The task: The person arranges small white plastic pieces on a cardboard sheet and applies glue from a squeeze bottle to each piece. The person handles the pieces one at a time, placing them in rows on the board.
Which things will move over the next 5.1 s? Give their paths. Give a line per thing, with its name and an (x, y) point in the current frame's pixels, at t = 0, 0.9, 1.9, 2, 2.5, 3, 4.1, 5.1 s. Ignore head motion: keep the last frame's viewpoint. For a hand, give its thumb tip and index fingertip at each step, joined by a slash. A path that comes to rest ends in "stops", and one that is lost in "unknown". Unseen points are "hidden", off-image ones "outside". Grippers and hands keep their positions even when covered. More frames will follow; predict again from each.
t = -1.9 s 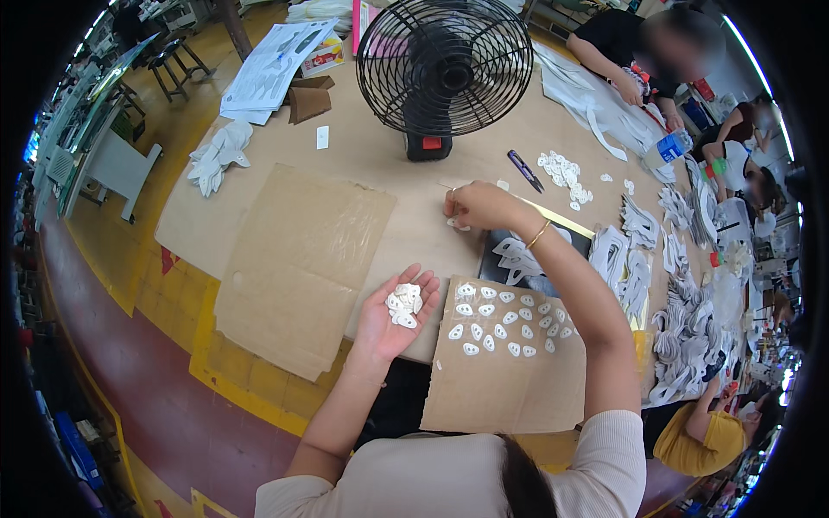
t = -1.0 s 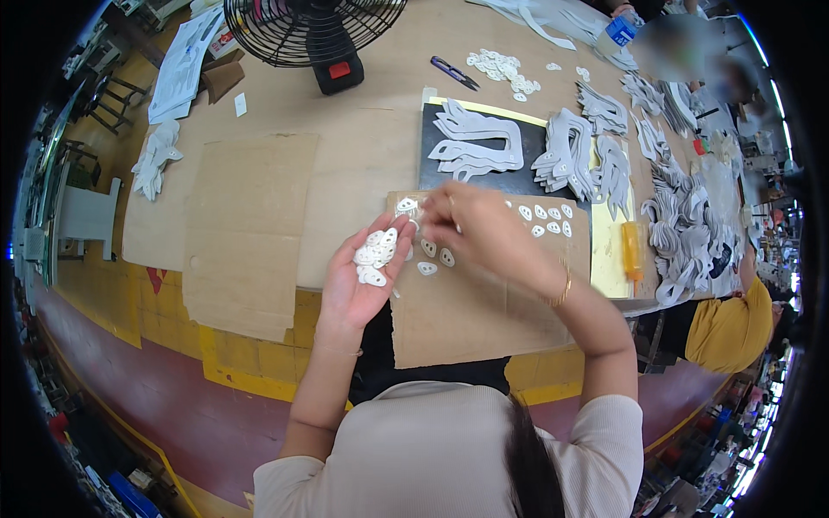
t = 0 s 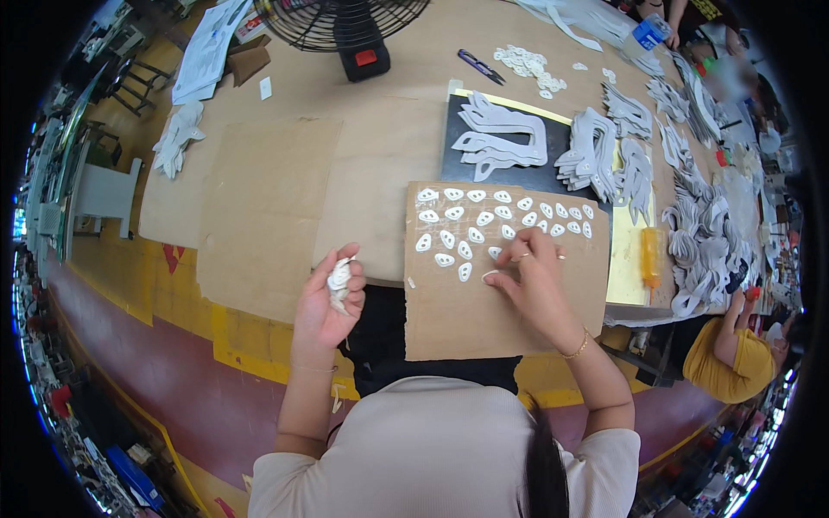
handful of small white plastic pieces: (339, 282) (365, 319) (439, 327) (423, 325) (442, 321) (452, 317) (469, 310) (488, 298)
small white plastic piece: hidden hidden (485, 297) (514, 275) (521, 270) stops
left hand: (327, 254)/(352, 247) (360, 289)/(381, 277) (448, 300)/(455, 298) (426, 290)/(444, 294) (457, 302)/(475, 292) (469, 300)/(480, 297) (481, 279)/(498, 282) (503, 277)/(503, 279)
right hand: (496, 276)/(504, 266) (433, 294)/(433, 282) (494, 295)/(492, 293) (516, 278)/(518, 273) (471, 318)/(469, 288) (542, 275)/(546, 269) (563, 251)/(573, 252) (555, 262)/(556, 264)

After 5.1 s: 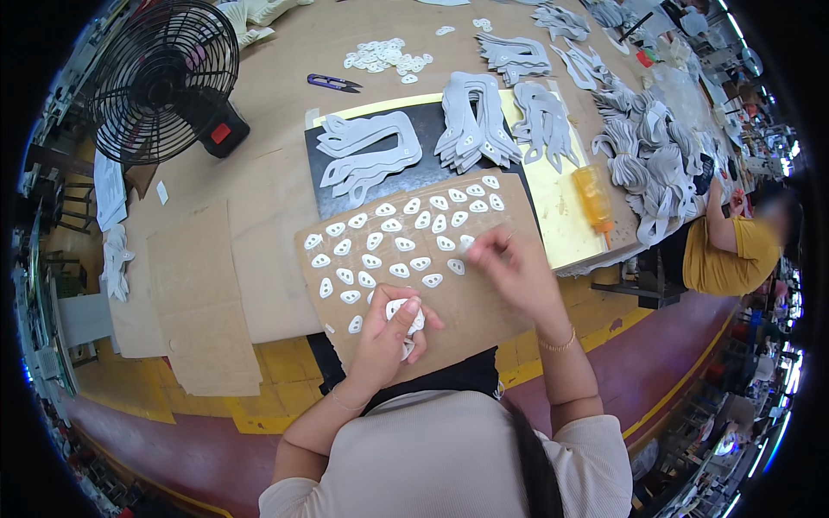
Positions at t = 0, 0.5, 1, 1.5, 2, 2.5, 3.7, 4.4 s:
handful of small white plastic pieces: (405, 321) (409, 322) (407, 326) (424, 333) (407, 330) (411, 337) (381, 347) (362, 345)
left hand: (411, 297)/(417, 295) (419, 302)/(416, 301) (405, 299)/(417, 299) (440, 325)/(436, 293) (422, 310)/(421, 316) (406, 296)/(426, 311) (389, 331)/(398, 326) (373, 329)/(375, 320)
right hand: (469, 255)/(473, 256) (432, 319)/(437, 306) (511, 220)/(516, 218) (443, 316)/(443, 316) (477, 265)/(488, 258) (516, 248)/(516, 241) (436, 324)/(442, 313) (396, 250)/(403, 248)

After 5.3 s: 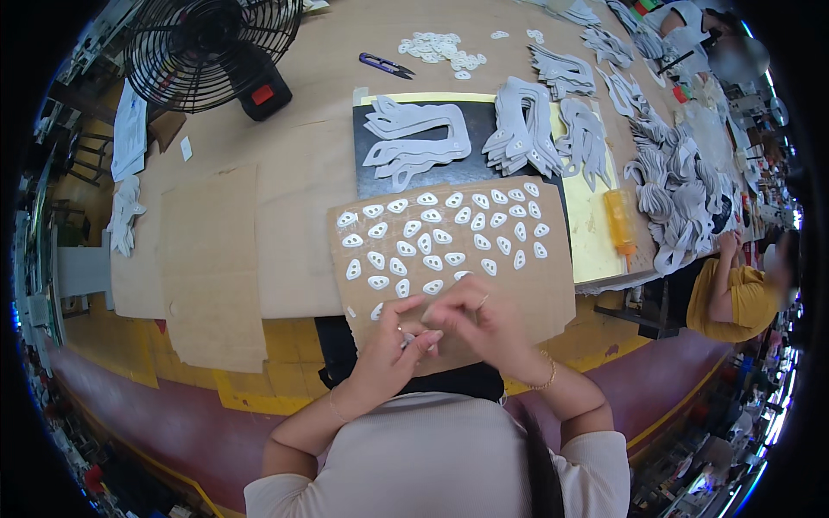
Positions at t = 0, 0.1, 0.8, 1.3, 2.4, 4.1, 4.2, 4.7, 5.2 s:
handful of small white plastic pieces: (409, 339) (411, 340) (379, 347) (357, 351) hidden (349, 375) (357, 376) (366, 371) (376, 366)
small white plastic piece: hidden hidden hidden hidden hidden hidden hidden (407, 367) (493, 309)
left hand: (433, 332)/(420, 306) (426, 328)/(421, 316) (423, 332)/(423, 333) (346, 315)/(369, 318) (339, 300)/(348, 286) (354, 347)/(369, 343) (366, 348)/(376, 332) (378, 338)/(386, 316) (364, 337)/(391, 320)
right hand: (440, 311)/(441, 303) (475, 247)/(474, 240) (429, 350)/(430, 334) (437, 279)/(436, 271) (419, 323)/(420, 316) (447, 335)/(441, 315) (434, 353)/(431, 327) (421, 371)/(421, 361) (478, 323)/(493, 305)

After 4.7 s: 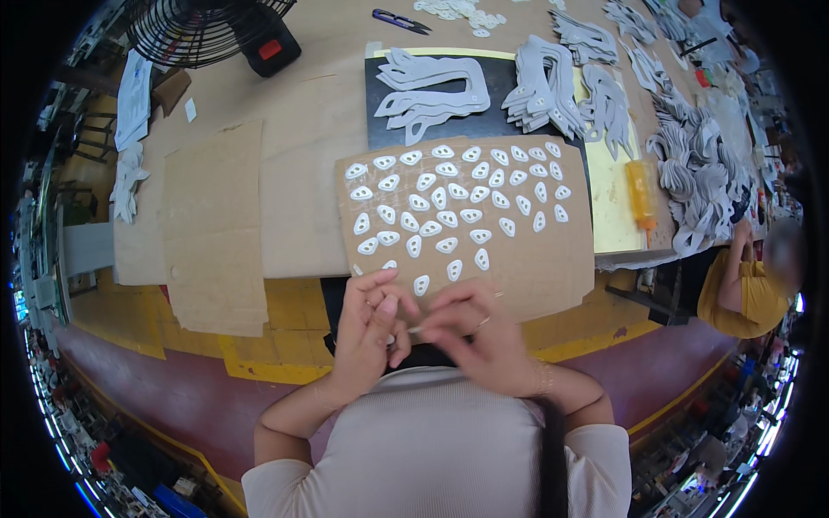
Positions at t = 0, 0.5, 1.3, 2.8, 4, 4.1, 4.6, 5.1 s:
orange glue squeeze bottle: (640, 196) (640, 196) (640, 196) (640, 196) (640, 187) (646, 180) (645, 171) (620, 153)
handful of small white plastic pieces: (370, 335) (381, 329) (384, 318) hidden hidden hidden hidden hidden
small white plastic piece: (414, 330) (505, 268) stops
left hand: (385, 299)/(394, 275) (370, 298)/(399, 280) (397, 310)/(395, 259) (316, 292)/(367, 262) (362, 304)/(364, 291) (345, 302)/(358, 293) (350, 298)/(334, 261) (325, 277)/(317, 253)
right hand: (429, 337)/(430, 325) (492, 287)/(510, 268) (534, 257)/(546, 255) (386, 350)/(385, 333) (633, 188)/(656, 184) (643, 184)/(658, 179) (666, 172)/(644, 151) (651, 142)/(620, 133)

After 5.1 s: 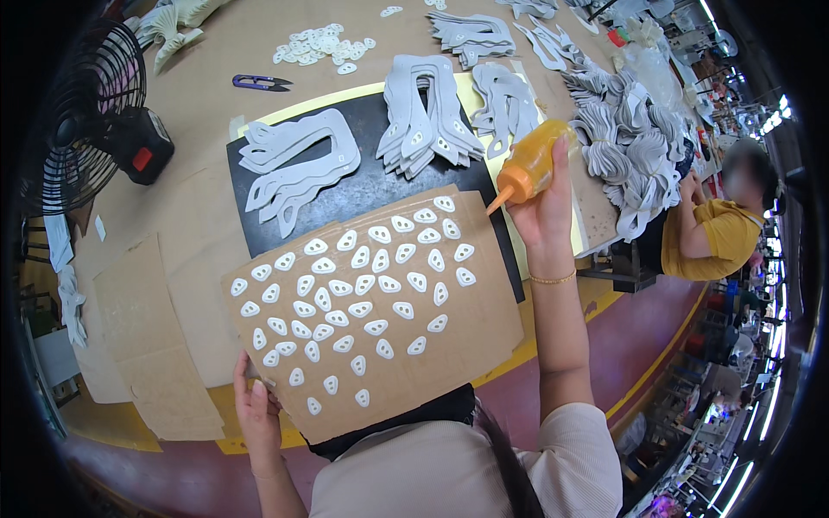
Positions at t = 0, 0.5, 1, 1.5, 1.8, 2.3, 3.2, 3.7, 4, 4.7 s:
orange glue squeeze bottle: (532, 163) (527, 162) (527, 162) (521, 145) (514, 143) (518, 158) (524, 242) (519, 202) (484, 135) (495, 131)
left hand: (256, 380)/(246, 351) (246, 367)/(238, 340) (244, 367)/(243, 342) (243, 370)/(255, 351) (251, 375)/(258, 357) (258, 377)/(264, 363) stops
right hand: (568, 139)/(530, 136) (556, 132)/(524, 131) (554, 133)/(525, 130) (507, 133)/(511, 126) (492, 136)/(500, 124) (510, 147)/(513, 134) (480, 264)/(514, 198) (477, 218)/(511, 155) (441, 151)/(461, 124) (453, 143)/(478, 115)

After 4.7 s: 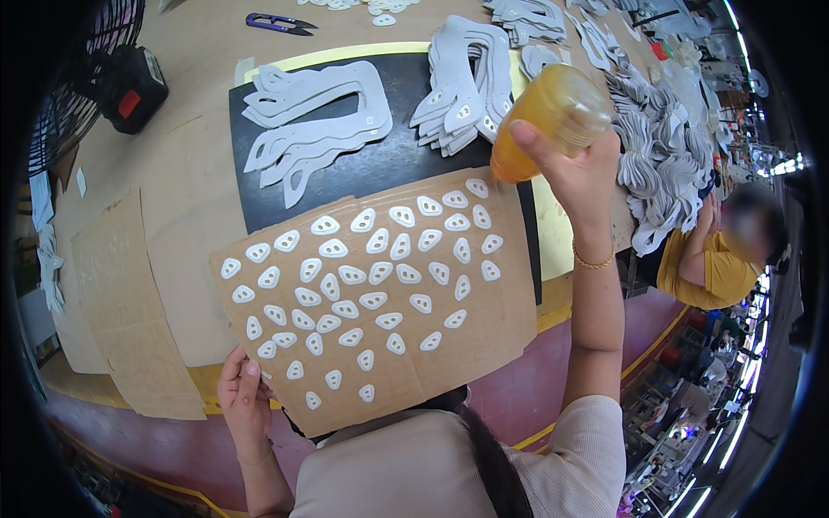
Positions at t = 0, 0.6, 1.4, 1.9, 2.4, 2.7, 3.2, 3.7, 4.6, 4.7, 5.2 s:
orange glue squeeze bottle: (552, 124) (569, 186) (555, 169) (536, 156) (522, 198) (563, 220) (562, 204) (544, 216) (554, 210) (581, 203) (569, 184)
right hand: (511, 130)/(537, 102) (558, 185)/(575, 155) (528, 170)/(549, 149) (504, 159)/(526, 135) (461, 219)/(503, 164) (512, 236)/(561, 169) (546, 212)/(574, 168) (488, 232)/(535, 168) (508, 216)/(559, 167) (561, 210)/(595, 161) (551, 184)/(572, 160)

